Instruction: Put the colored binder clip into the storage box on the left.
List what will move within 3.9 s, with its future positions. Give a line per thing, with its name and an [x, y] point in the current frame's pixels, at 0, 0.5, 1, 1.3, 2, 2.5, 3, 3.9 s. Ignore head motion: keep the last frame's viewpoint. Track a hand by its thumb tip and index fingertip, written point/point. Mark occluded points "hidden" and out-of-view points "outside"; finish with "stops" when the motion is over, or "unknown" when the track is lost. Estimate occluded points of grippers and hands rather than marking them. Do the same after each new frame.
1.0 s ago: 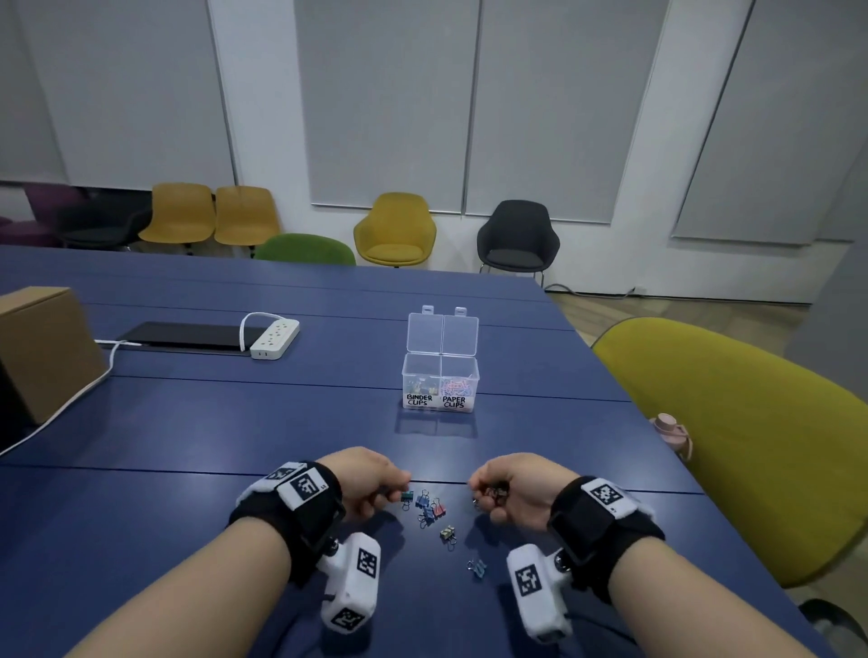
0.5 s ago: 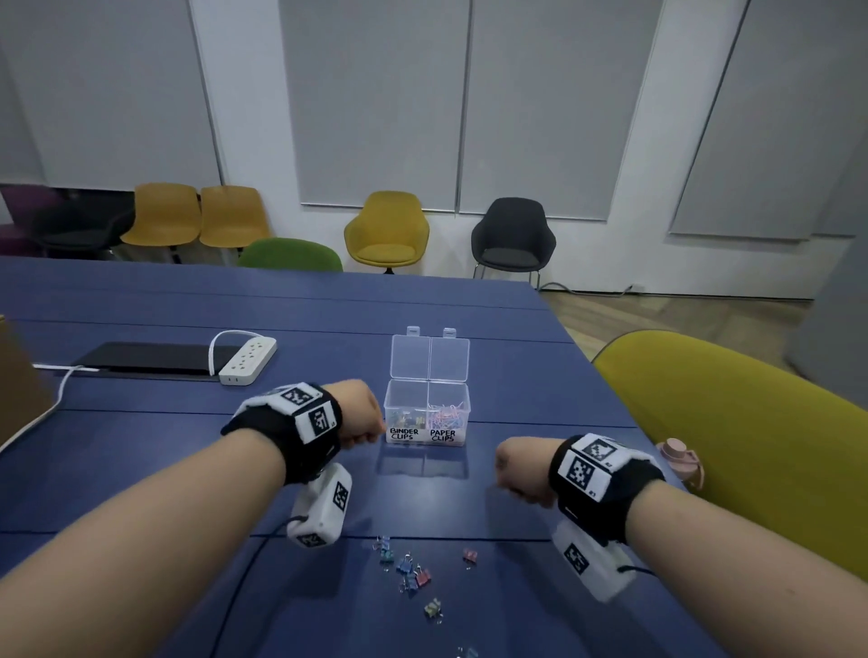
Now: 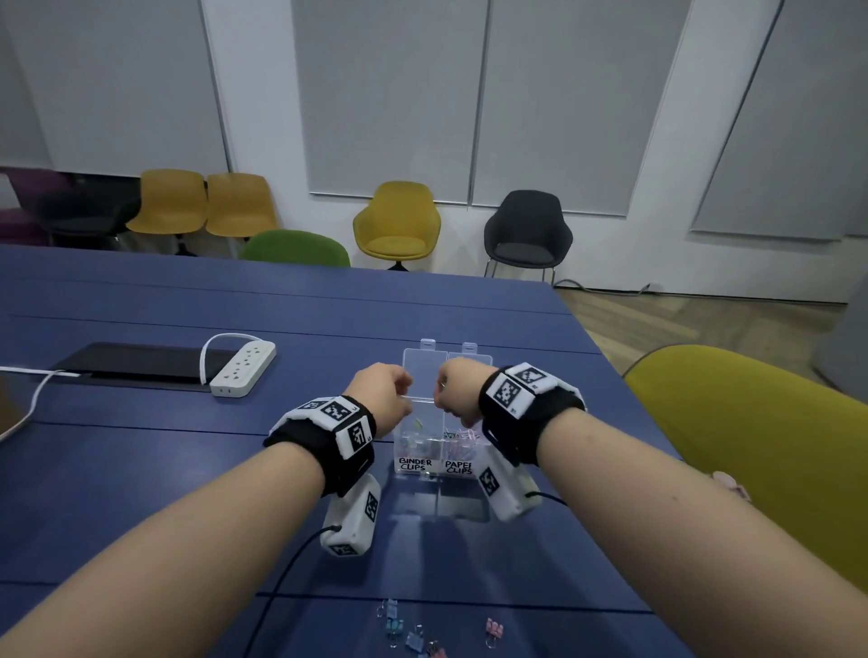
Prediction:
bunch of blue, teal and pink binder clips: [408, 635] [408, 635] [434, 652] [412, 633] hidden hidden hidden hidden
yellow binder clip: outside outside outside outside [403, 644] hidden hidden hidden
left hand: [408, 405]/[408, 383] [413, 487]/[412, 476] outside/[459, 629] outside/[423, 640] [371, 612]/[380, 606] [360, 608]/[373, 602] [351, 594]/[366, 600] [428, 390]/[431, 389]
right hand: [449, 405]/[445, 407] [460, 427]/[454, 426] outside/[485, 645] outside outside/[388, 608] outside/[442, 633] [497, 598]/[492, 593] [504, 505]/[507, 507]

